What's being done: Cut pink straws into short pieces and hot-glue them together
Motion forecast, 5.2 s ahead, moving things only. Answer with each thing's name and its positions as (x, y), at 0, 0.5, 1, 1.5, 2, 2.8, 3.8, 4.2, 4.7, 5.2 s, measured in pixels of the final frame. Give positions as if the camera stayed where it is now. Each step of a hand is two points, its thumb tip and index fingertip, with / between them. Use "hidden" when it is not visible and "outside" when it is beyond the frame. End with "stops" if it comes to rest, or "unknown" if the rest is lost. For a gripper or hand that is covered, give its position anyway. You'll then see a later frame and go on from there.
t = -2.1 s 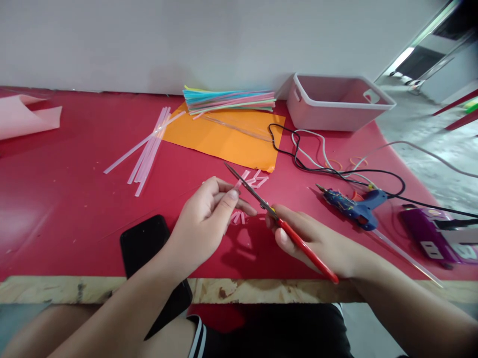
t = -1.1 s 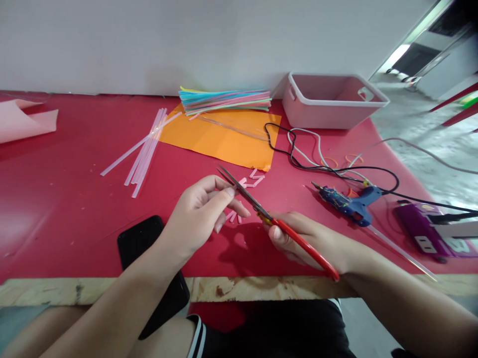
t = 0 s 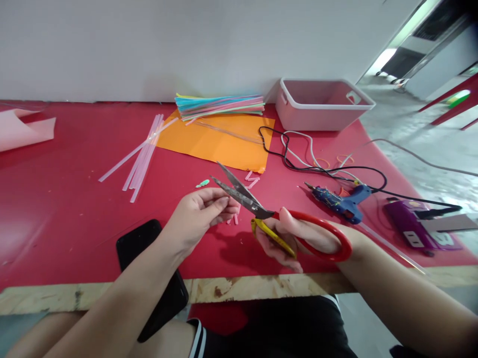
scissors with red and yellow handles: (270, 216) (263, 228) (283, 197) (282, 189) (275, 191) stops
blue hot glue gun: (340, 204) (340, 204) (340, 204) (340, 204) (335, 203) (329, 173) (287, 218) (289, 222) stops
left hand: (231, 200)/(232, 198) (232, 202)/(230, 195) (230, 201)/(219, 206) (231, 203)/(222, 207) (227, 199)/(220, 202) (235, 207)/(230, 208) (230, 207)/(206, 216) (231, 210)/(206, 218) (234, 213)/(206, 219) (237, 214)/(207, 219)
right hand: (279, 203)/(272, 248) (264, 223)/(264, 257) (277, 209)/(289, 210) (283, 205)/(286, 198) (347, 201)/(332, 191) (331, 185)/(321, 171) (279, 220)/(274, 207) stops

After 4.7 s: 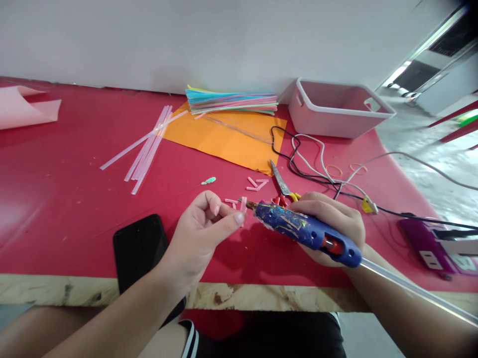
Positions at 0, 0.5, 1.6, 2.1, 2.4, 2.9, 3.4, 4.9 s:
blue hot glue gun: (306, 231) (307, 231) (322, 232) (328, 228) (325, 231) (327, 236) (323, 234) hidden
short pink straw piece: (243, 206) (243, 207) (239, 205) (245, 211) (250, 216) (258, 224) (255, 222) (252, 211)
left hand: (244, 214)/(212, 218) (247, 216)/(214, 218) (253, 215)/(223, 217) (257, 223)/(224, 224) (258, 226)/(223, 228) (268, 237)/(225, 231) (266, 236)/(226, 229) (253, 222)/(221, 223)
right hand: (296, 230)/(288, 216) (296, 227)/(288, 216) (304, 231)/(299, 216) (306, 226)/(302, 216) (304, 230)/(298, 220) (307, 235)/(300, 228) (304, 233)/(298, 225) unknown

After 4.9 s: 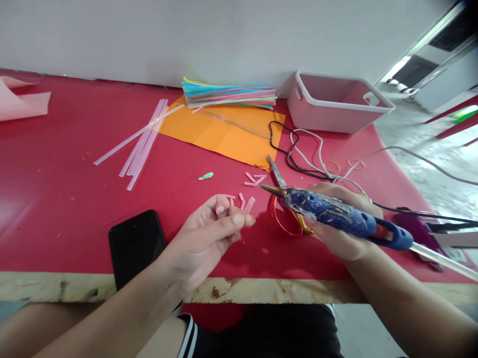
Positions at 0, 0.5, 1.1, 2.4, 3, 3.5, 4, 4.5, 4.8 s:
blue hot glue gun: hidden (314, 233) (320, 230) (324, 233) (329, 237) (335, 217) (333, 222) stops
short pink straw piece: (249, 206) (249, 207) (250, 209) (255, 212) (254, 208) (256, 214) (254, 213) (241, 208) (247, 216)
left hand: (250, 217)/(218, 218) (250, 218)/(210, 218) (248, 218)/(213, 218) (252, 222)/(212, 220) (253, 221)/(212, 220) (254, 226)/(211, 222) (251, 221)/(216, 219) (252, 217)/(247, 213) (257, 223)/(251, 223)

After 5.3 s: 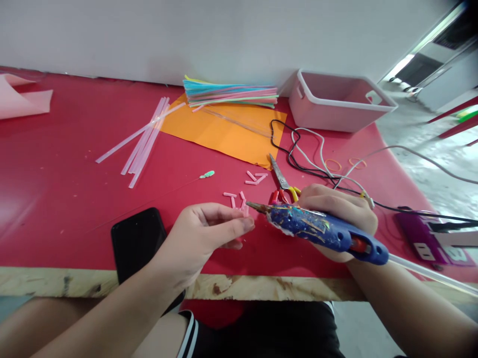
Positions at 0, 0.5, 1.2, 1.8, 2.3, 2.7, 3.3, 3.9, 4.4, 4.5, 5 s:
blue hot glue gun: (323, 231) (315, 229) (313, 214) (312, 224) (308, 228) (309, 222) (304, 229) (307, 228) (303, 224) (306, 213) (318, 203)
short pink straw piece: (246, 211) (249, 213) (245, 202) (246, 199) (248, 199) (248, 205) (248, 201) (249, 201) (246, 206) (247, 203) (249, 201)
left hand: (257, 220)/(249, 220) (259, 221)/(251, 224) (255, 213)/(243, 218) (248, 210)/(244, 210) (251, 211)/(245, 213) (252, 215)/(246, 213) (252, 215)/(244, 216) (249, 216)/(243, 218) (248, 217)/(242, 221) (247, 217)/(241, 220) (250, 213)/(246, 216)
right hand: (305, 229)/(296, 215) (304, 236)/(291, 216) (296, 219)/(295, 205) (296, 231)/(289, 212) (295, 230)/(286, 214) (295, 224)/(288, 209) (305, 234)/(287, 214) (295, 228)/(288, 212) (296, 225)/(287, 209) (294, 217)/(292, 203) (298, 207)/(300, 196)

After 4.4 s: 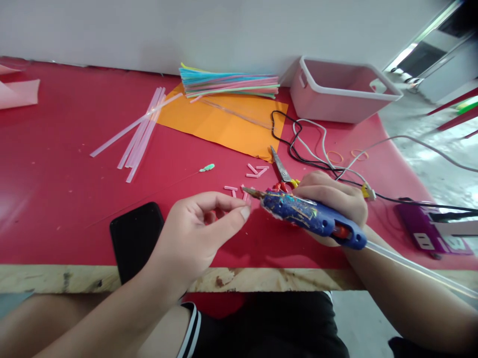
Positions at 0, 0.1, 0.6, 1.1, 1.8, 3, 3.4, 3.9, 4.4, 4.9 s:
blue hot glue gun: (309, 216) (312, 204) (324, 194) (317, 207) (333, 194) hidden (345, 197) stops
short pink straw piece: (249, 199) (250, 196) (252, 193) (247, 191) (248, 201) (256, 217) (252, 220) (257, 205) (250, 208) (258, 220)
left hand: (251, 210)/(244, 214) (250, 210)/(244, 213) (253, 206)/(249, 209) (239, 196)/(243, 210) (241, 209)/(243, 216) (247, 222)/(251, 230) (250, 223)/(250, 232) (261, 218)/(253, 215) (258, 215)/(250, 214) (262, 228)/(257, 228)
right hand: (299, 218)/(291, 202) (298, 210)/(296, 195) (301, 199)/(304, 188) (298, 207)/(297, 197) (359, 194)/(332, 184) (291, 196)/(282, 201) (259, 218)/(257, 222) (261, 215)/(266, 220) (260, 220)/(255, 225) (262, 216)/(266, 222)

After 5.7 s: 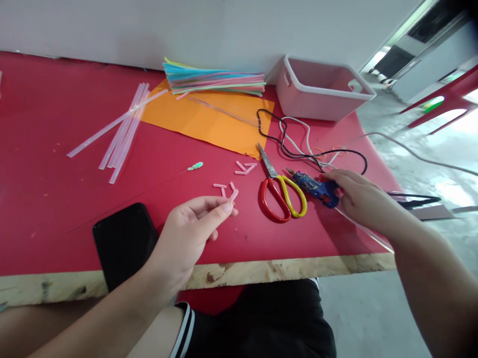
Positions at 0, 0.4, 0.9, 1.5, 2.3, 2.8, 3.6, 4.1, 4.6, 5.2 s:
blue hot glue gun: (317, 189) (331, 172) (280, 211) (273, 214) (277, 206) (278, 206) (280, 212) (314, 167) (299, 180) (278, 209)
right hand: (342, 190)/(322, 177) (343, 180)/(334, 165) (274, 197)/(263, 194) (270, 206)/(261, 202) (276, 201)/(266, 197) (276, 200)/(266, 199) (276, 202)/(266, 200) (282, 180)/(282, 173) (279, 193)/(278, 185) (274, 216)/(266, 201)

